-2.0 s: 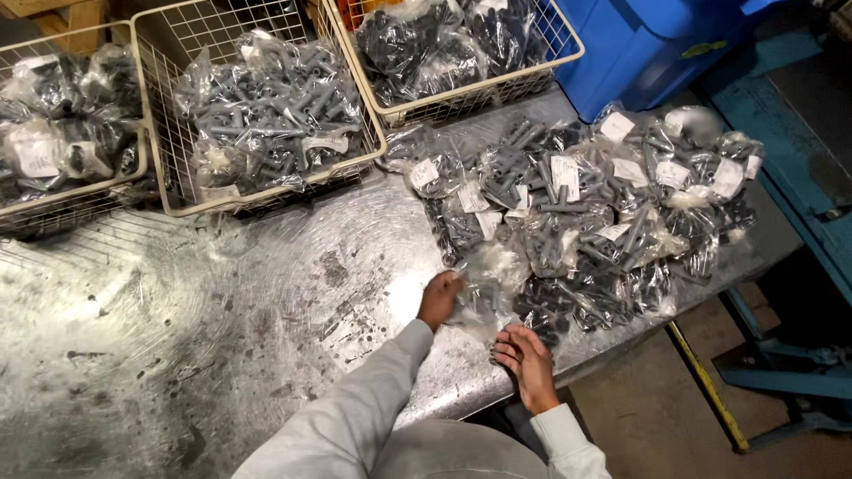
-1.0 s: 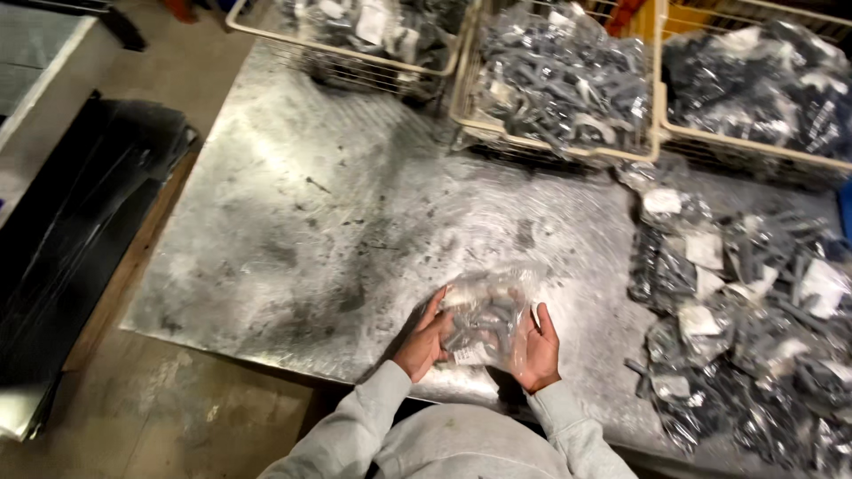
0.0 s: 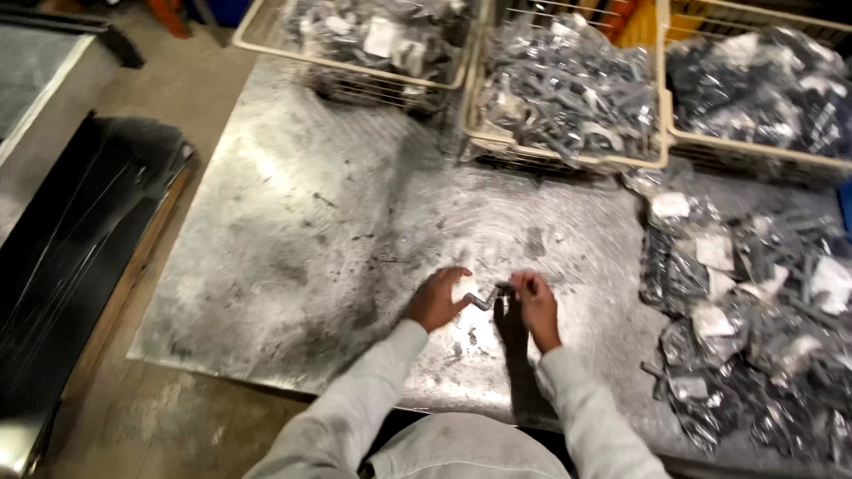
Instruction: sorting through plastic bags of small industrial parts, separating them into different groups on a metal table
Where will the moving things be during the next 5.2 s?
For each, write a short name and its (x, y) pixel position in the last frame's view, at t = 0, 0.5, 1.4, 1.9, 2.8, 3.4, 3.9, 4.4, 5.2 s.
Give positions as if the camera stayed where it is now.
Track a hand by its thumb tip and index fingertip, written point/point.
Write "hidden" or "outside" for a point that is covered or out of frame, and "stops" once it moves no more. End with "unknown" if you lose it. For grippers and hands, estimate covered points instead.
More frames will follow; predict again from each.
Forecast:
small labeled bag of gray parts: (703, 251) (703, 251) (703, 251) (703, 251) (671, 249) (627, 308) (514, 334) outside outside
left hand: (472, 299)/(468, 274) (500, 320)/(515, 305) (404, 212)/(410, 213) (420, 89)/(406, 88) (677, 262)/(651, 255) (653, 290)/(641, 266) (502, 310)/(497, 323) (294, 30)/(252, 20) (607, 307)/(600, 291)
right hand: (516, 275)/(513, 279) (628, 387)/(640, 363) (507, 295)/(511, 295) (489, 117)/(501, 106) (705, 393)/(697, 382) (672, 321)/(662, 307) (551, 322)/(554, 314) (505, 11)/(490, 2) (665, 363)/(663, 352)

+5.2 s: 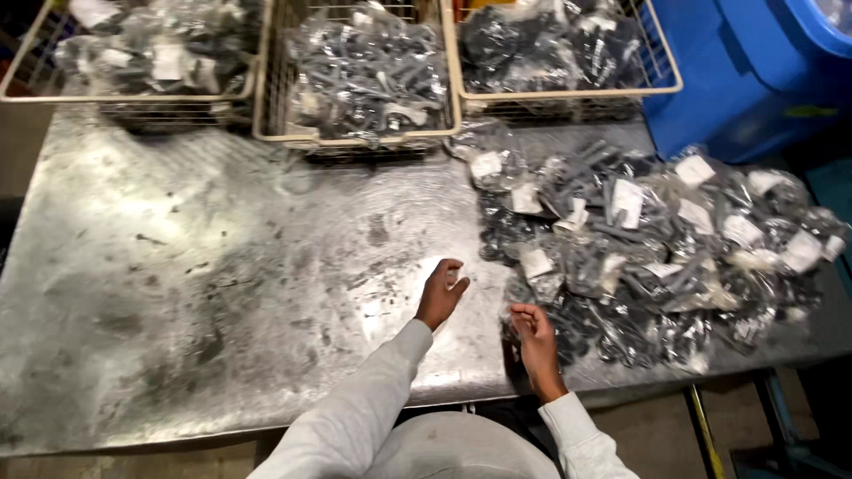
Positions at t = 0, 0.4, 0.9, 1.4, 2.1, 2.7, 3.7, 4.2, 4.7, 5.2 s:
clear bag of black parts: (509, 232) (503, 229) (485, 272) (494, 334) (563, 29) stops
clear bag of gray tubes: (559, 182) (559, 182) (559, 182) (559, 182) (538, 188) (485, 239) (408, 8) stops
small labeled bag of gray parts: (495, 168) (495, 168) (495, 168) (495, 168) (495, 168) (495, 168) (495, 168) (477, 186) (478, 179) (435, 277)
left hand: (465, 277)/(459, 263) (494, 244)/(480, 244) (467, 247)/(467, 246) (445, 331)/(468, 330) (535, 194)/(530, 155) (463, 233)/(465, 232) (271, 11)/(276, 6) (466, 196)/(461, 179) (481, 204)/(479, 198) (409, 241)/(413, 239)
right hand: (514, 316)/(513, 306) (546, 321)/(541, 313) (511, 311)/(473, 308) (543, 300)/(529, 294) (665, 124)/(645, 127) (540, 250)/(506, 250) (527, 16)/(494, 37) (546, 258)/(532, 256) (521, 330)/(509, 320) (464, 273)/(456, 252)

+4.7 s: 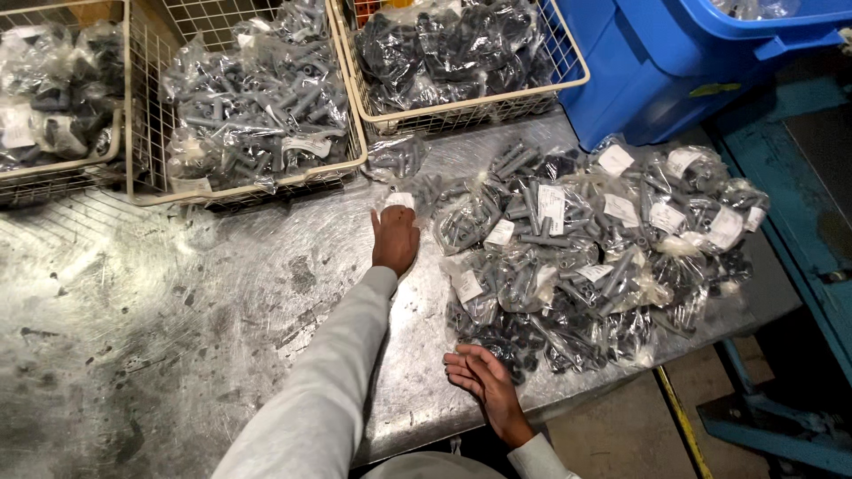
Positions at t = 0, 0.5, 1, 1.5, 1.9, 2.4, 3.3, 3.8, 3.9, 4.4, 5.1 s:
small labeled bag of gray parts: (403, 202) (371, 320) (326, 384) (120, 326) outside hidden hidden hidden hidden hidden hidden
small round bag of gray parts: (394, 158) (394, 158) (394, 158) (394, 158) (394, 158) (394, 158) (401, 184) (345, 320) (325, 348) (228, 399) hidden
left hand: (413, 225)/(410, 219) (341, 280)/(346, 275) (287, 375)/(301, 368) (70, 346)/(86, 331) outside (341, 223)/(335, 219) (397, 187)/(400, 194) (314, 307)/(327, 302) (282, 335)/(311, 330) (182, 380)/(214, 369) (208, 321)/(217, 317)
right hand: (469, 356)/(457, 345) (395, 315)/(388, 288) (337, 357)/(333, 351) (159, 279)/(141, 296) (9, 81)/(38, 102) (460, 228)/(443, 230) (518, 343)/(507, 335) (381, 317)/(385, 310) (356, 331)/(363, 325) (257, 354)/(250, 364) (322, 341)/(311, 335)

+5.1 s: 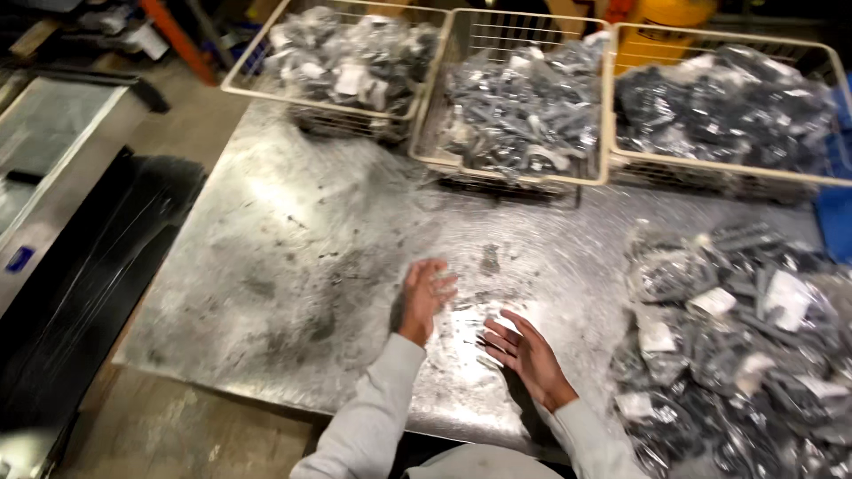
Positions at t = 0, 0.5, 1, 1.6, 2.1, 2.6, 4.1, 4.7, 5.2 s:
labeled clear bag of gray parts: (658, 341) (658, 341) (661, 332) (574, 325) (477, 351) (364, 113) hidden hidden hidden
clear bag of gray elbow parts: (636, 366) (636, 366) (636, 366) (636, 366) (636, 366) (636, 366) (635, 347) (533, 364) (429, 341)
left hand: (432, 262)/(435, 263) (637, 366)/(616, 342) (659, 327)/(650, 317) (539, 317)/(543, 299) (441, 348)/(443, 338) (310, 166)/(286, 151) (615, 372)/(618, 359) (495, 349)/(503, 339) (406, 321)/(405, 314)
right hand: (517, 319)/(501, 311) (702, 429)/(691, 417) (693, 398)/(689, 380) (613, 333)/(612, 315) (503, 353)/(506, 340) (430, 143)/(415, 140) (678, 373)/(648, 356) (587, 348)/(541, 336) (457, 295)/(443, 316)

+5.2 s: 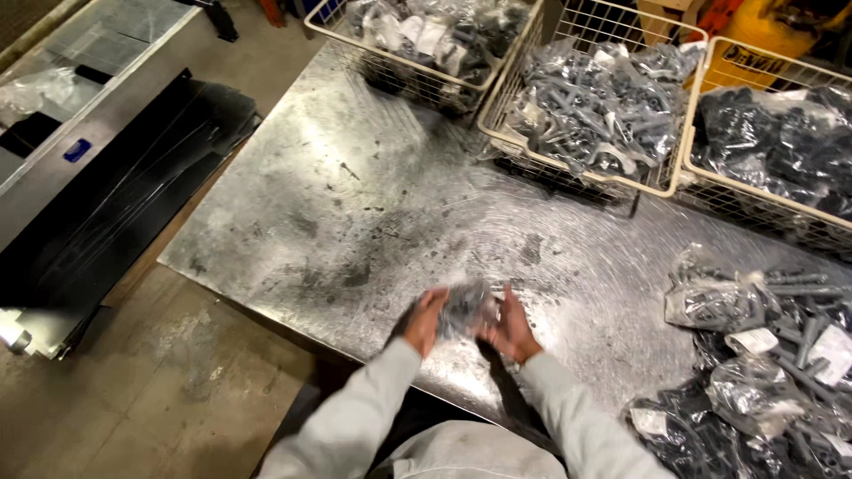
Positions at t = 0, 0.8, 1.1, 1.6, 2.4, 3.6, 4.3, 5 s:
labeled clear bag of gray fittings: (715, 305) (715, 305) (725, 304) (738, 344) (615, 327) hidden hidden hidden
large clear bag of gray fittings: (755, 395) (755, 395) (755, 395) (755, 395) (755, 395) (755, 395) (756, 397) (800, 459)
left hand: (449, 283)/(446, 279) (609, 345)/(607, 333) (688, 323)/(664, 282) (709, 328)/(694, 321) (576, 312)/(573, 314) (519, 252)/(517, 242) (729, 391)/(704, 360) (715, 389)/(725, 384)
right hand: (509, 269)/(485, 287) (632, 410)/(620, 403) (683, 473)/(669, 457) (722, 424)/(698, 404) (626, 311)/(609, 312) (557, 307)/(553, 299) outside/(675, 478) outside/(759, 422)

